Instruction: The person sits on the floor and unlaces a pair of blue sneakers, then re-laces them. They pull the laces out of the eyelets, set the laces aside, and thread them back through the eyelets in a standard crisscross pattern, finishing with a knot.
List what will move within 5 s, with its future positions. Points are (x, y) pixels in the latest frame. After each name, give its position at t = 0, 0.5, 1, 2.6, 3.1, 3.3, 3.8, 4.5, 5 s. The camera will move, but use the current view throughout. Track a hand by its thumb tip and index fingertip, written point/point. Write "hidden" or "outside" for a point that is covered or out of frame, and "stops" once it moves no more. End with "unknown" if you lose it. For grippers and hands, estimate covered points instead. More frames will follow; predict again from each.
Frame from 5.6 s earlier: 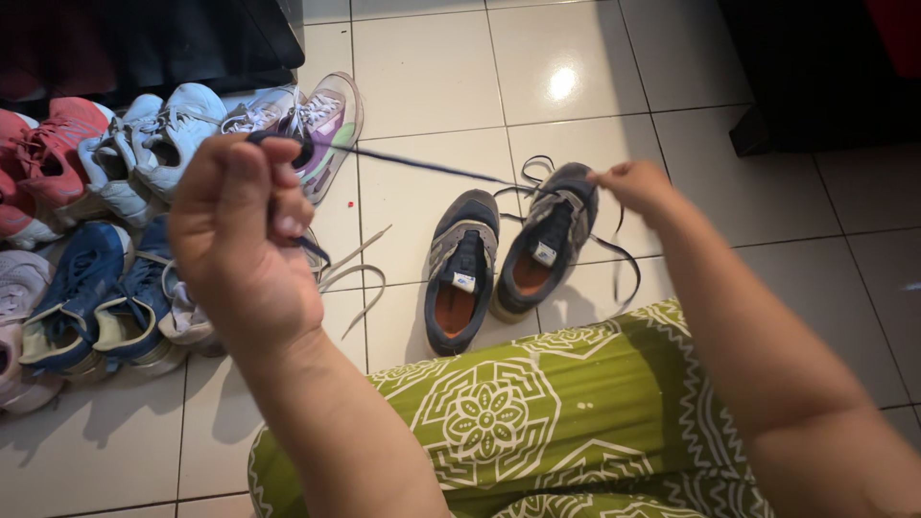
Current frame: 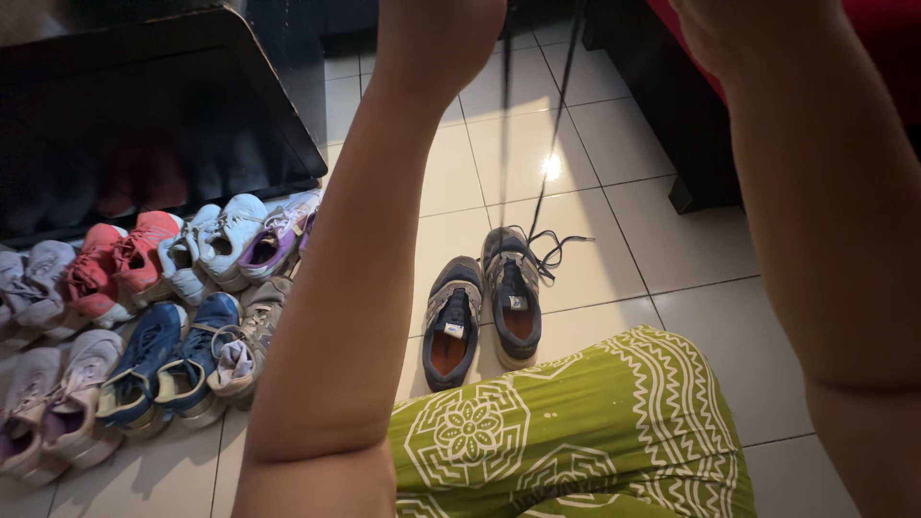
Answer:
navy shoelace: hidden hidden (543, 123) hidden hidden hidden (520, 144) (540, 169) (540, 154)

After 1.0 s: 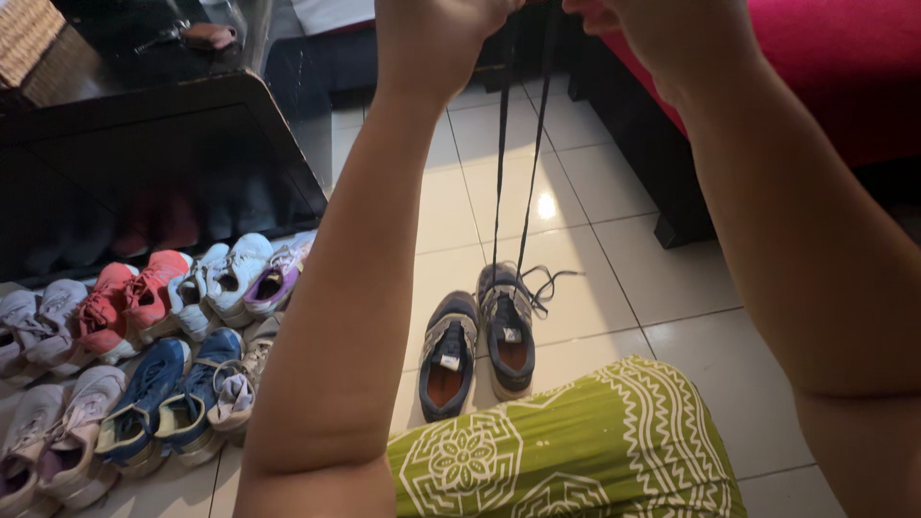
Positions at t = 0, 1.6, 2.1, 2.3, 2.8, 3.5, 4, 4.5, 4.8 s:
navy shoelace: (530, 151) hidden hidden hidden (507, 170) (525, 191) (525, 178) (513, 183) (519, 232)
right hand: outside (512, 299)/(527, 282) (530, 312)/(527, 307) (532, 317)/(523, 305) (551, 190)/(545, 190) (539, 157)/(539, 160) (525, 168)/(524, 160) (521, 292)/(523, 293) (511, 304)/(518, 279)

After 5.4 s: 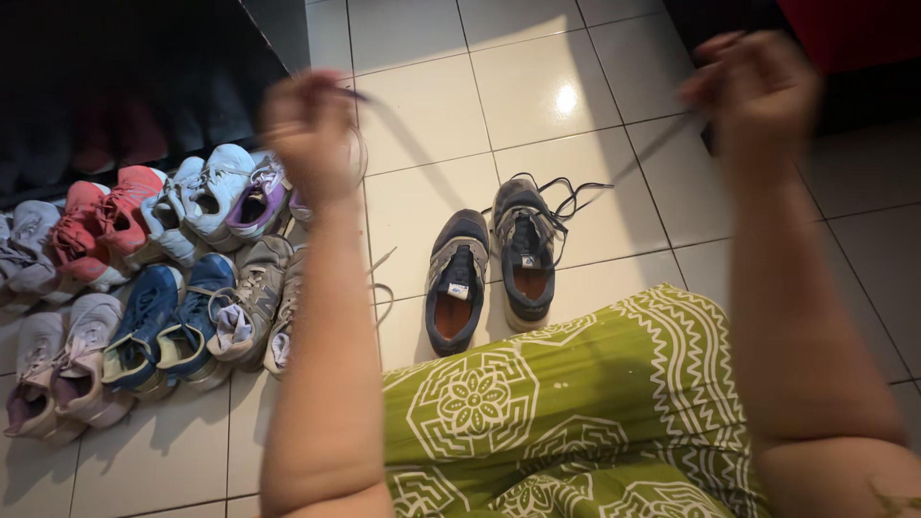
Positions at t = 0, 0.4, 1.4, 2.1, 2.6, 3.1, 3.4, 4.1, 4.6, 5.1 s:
navy and grey sneaker: (524, 252) (524, 252) (526, 235) (486, 229) (492, 210) (497, 216) (498, 221) (501, 222) (501, 226) (510, 222)
navy shoelace: (497, 206) (530, 203) (516, 210) (477, 206) (484, 195) (497, 199) (494, 199) (495, 201) (496, 201) (509, 194)
left hand: (338, 85)/(325, 79) (113, 101)/(105, 109) (509, 214)/(507, 215) (473, 219)/(469, 206) (483, 214)/(480, 199) (491, 201)/(489, 203) (483, 200)/(485, 204) (476, 200)/(483, 202) (469, 202)/(478, 202) (487, 197)/(483, 192)

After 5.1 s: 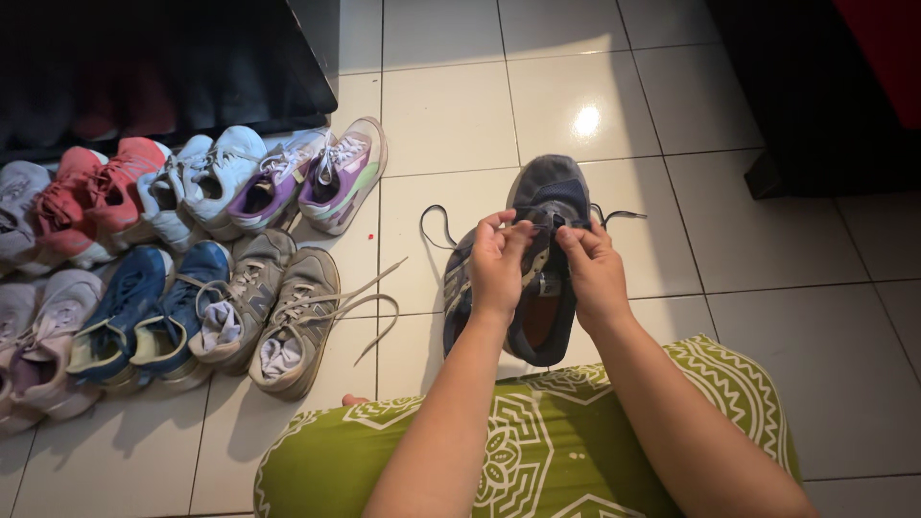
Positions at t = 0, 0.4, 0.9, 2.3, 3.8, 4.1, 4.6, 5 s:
navy and grey sneaker: (547, 259) (559, 240) (558, 221) (555, 224) (565, 204) (568, 202) (554, 206) (548, 216)
navy shoelace: (547, 223) (561, 209) (546, 178) (533, 186) (517, 169) (493, 166) (518, 165) (519, 182)
left hand: (523, 225)/(517, 217) (551, 224)/(541, 223) (548, 207)/(533, 199) (530, 196)/(526, 199) (460, 194)/(471, 191) (451, 193)/(446, 197) (507, 180)/(510, 170) (503, 179)/(502, 185)
right hand: (566, 233)/(556, 238) (588, 217)/(576, 225) (594, 193)/(581, 203) (591, 238)/(608, 167) (621, 206)/(618, 173) (618, 209)/(620, 171) (597, 229)/(606, 179) (601, 233)/(607, 187)

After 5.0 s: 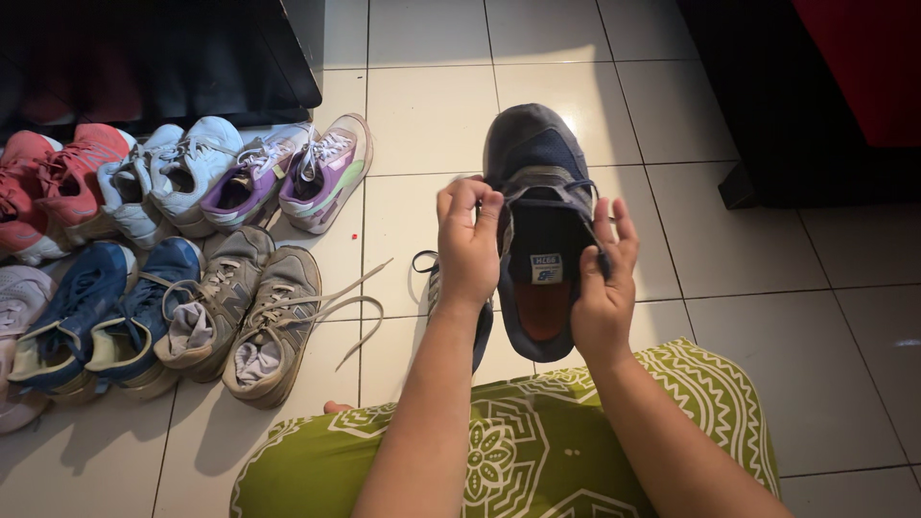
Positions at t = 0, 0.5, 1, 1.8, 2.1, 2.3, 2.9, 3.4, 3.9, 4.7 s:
navy and grey sneaker: (540, 230) (577, 212) (605, 200) (554, 218) (580, 212) (590, 205) (555, 219) (577, 209) (592, 201) (584, 205)
navy shoelace: (511, 194) (499, 179) (511, 184) (505, 184) (503, 182) (498, 179) (499, 182) (505, 184) (539, 160) (556, 162)
left hand: (496, 191)/(494, 197) (430, 188)/(439, 193) (417, 219)/(406, 215) (498, 192)/(504, 205) (435, 185)/(447, 188) (387, 186)/(400, 183) (501, 194)/(502, 204) (509, 195)/(491, 193) (545, 223)/(538, 203) (533, 228)/(539, 203)
right hand: (592, 249)/(599, 203) (633, 236)/(642, 194) (646, 235)/(665, 191) (605, 247)/(615, 199) (634, 238)/(650, 193) (644, 236)/(657, 192) (603, 249)/(610, 202) (628, 240)/(640, 198) (625, 239)/(637, 197) (597, 193)/(614, 189)

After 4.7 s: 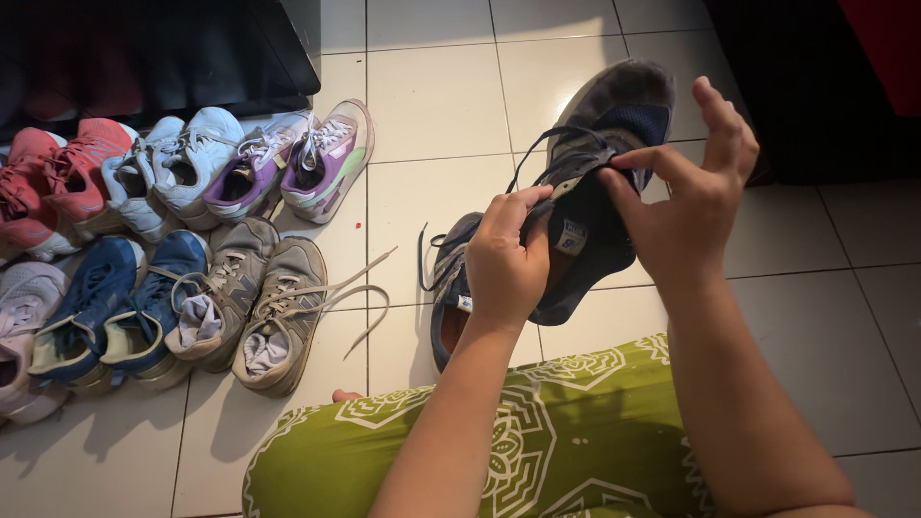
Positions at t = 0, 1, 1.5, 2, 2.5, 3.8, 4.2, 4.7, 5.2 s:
navy and grey sneaker: (593, 190) (604, 181) (610, 179) (585, 210) (576, 218) (612, 180) (621, 171) (591, 182) (550, 199)
navy shoelace: (564, 145) (568, 142) (560, 137) (541, 169) (537, 184) (541, 183) (542, 180) (528, 179) (518, 171)
left hand: (540, 215)/(546, 189) (546, 215)/(553, 193) (547, 211)/(549, 189) (548, 196)/(551, 169) (531, 196)/(531, 191) (578, 240)/(553, 223) (576, 216)/(584, 210) (549, 238)/(579, 208) (522, 208)/(572, 187)
right hand: (607, 177)/(625, 173) (610, 163)/(618, 172) (619, 182)/(682, 123) (616, 240)/(650, 140) (608, 247)/(636, 144) (629, 215)/(697, 166) (630, 217)/(691, 160) (629, 220)/(653, 163) (585, 165)/(582, 125)

